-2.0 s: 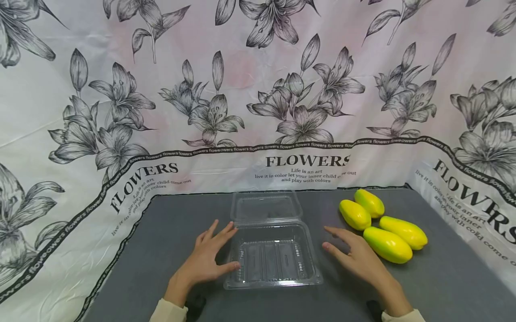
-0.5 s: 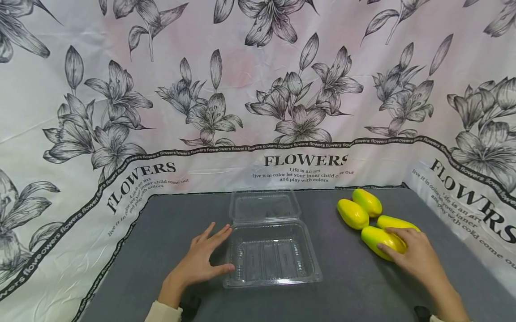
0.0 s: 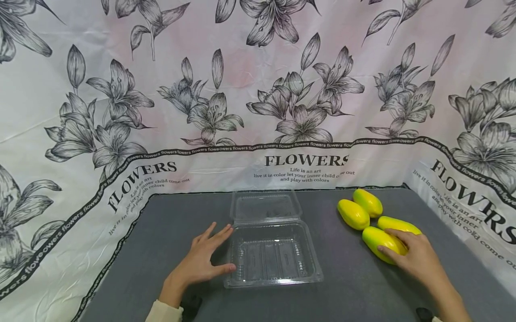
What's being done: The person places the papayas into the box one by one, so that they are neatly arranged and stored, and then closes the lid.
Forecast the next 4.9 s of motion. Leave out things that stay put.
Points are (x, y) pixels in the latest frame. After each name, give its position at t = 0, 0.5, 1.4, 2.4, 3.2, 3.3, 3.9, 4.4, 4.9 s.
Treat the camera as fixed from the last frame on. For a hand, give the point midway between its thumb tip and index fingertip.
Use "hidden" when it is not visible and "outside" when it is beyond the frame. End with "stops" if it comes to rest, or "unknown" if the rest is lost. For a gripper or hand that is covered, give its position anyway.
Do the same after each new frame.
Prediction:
yellow-green papaya: (385, 244) (384, 249) (372, 246) (317, 223) (286, 217) (282, 215) (257, 219) (251, 231) (249, 237)
right hand: (383, 238) (381, 242) (368, 240) (319, 217) (290, 212) (286, 210) (261, 215) (253, 228) (252, 234)

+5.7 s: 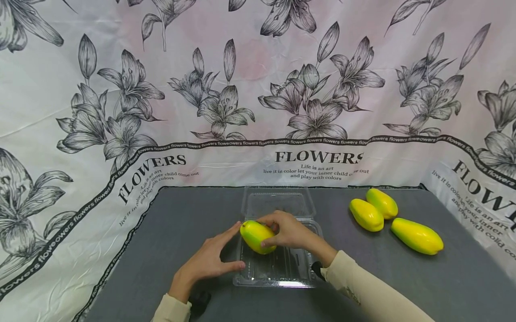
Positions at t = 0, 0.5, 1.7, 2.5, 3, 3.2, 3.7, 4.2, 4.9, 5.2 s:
right hand: (262, 233) (263, 231) (300, 215) (350, 210) (365, 216) (370, 216) (387, 215) (409, 218) (422, 224) (423, 225)

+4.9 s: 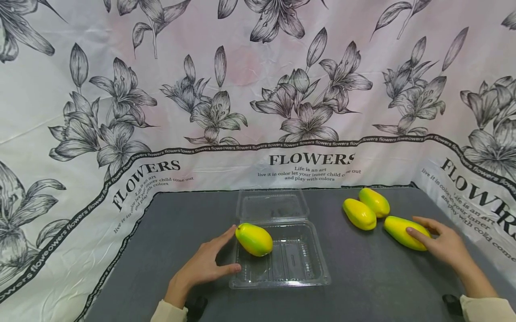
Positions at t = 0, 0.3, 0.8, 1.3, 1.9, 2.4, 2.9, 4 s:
yellow-green papaya: (407, 233) (408, 234) (411, 235) (414, 233) (402, 225) (385, 223) (369, 222) (327, 221)
right hand: (413, 221) (414, 222) (415, 225) (421, 223) (407, 215) (391, 214) (378, 212) (330, 213)

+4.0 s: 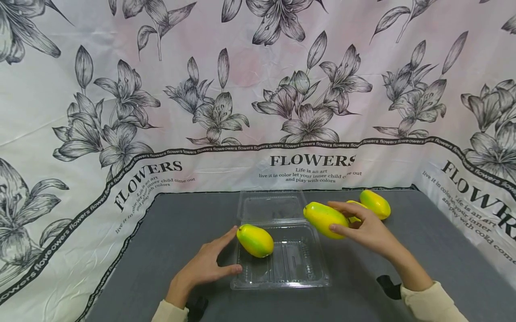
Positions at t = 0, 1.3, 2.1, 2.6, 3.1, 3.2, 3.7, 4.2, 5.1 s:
yellow-green papaya: (327, 220) (274, 231) (262, 250) (259, 258) (259, 264) stops
right hand: (331, 214) (278, 226) (266, 243) (263, 253) (262, 260) (262, 261) (263, 263) (263, 261) (271, 258)

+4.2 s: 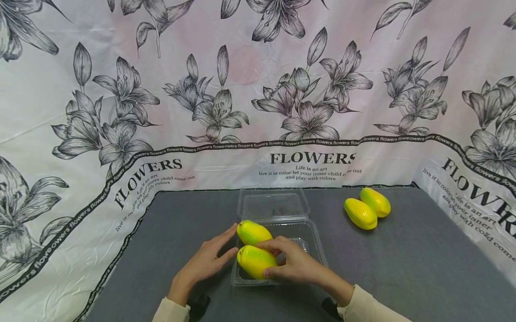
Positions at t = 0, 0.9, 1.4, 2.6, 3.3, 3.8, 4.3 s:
right hand: (263, 258) (271, 256) (289, 239) (345, 219) (363, 211) (367, 207) (363, 204)

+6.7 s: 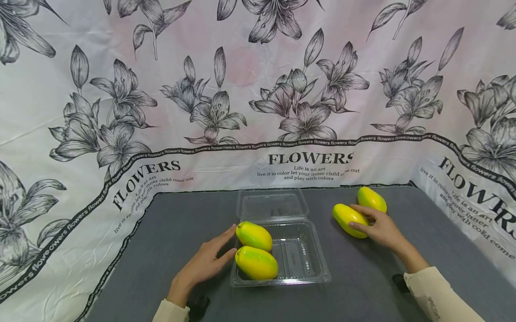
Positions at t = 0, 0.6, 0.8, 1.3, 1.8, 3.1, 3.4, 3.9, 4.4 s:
yellow-green papaya: (351, 221) (340, 215) (337, 213) (327, 212) (310, 213) (290, 233) stops
right hand: (352, 213) (343, 208) (339, 206) (330, 205) (314, 207) (293, 229) stops

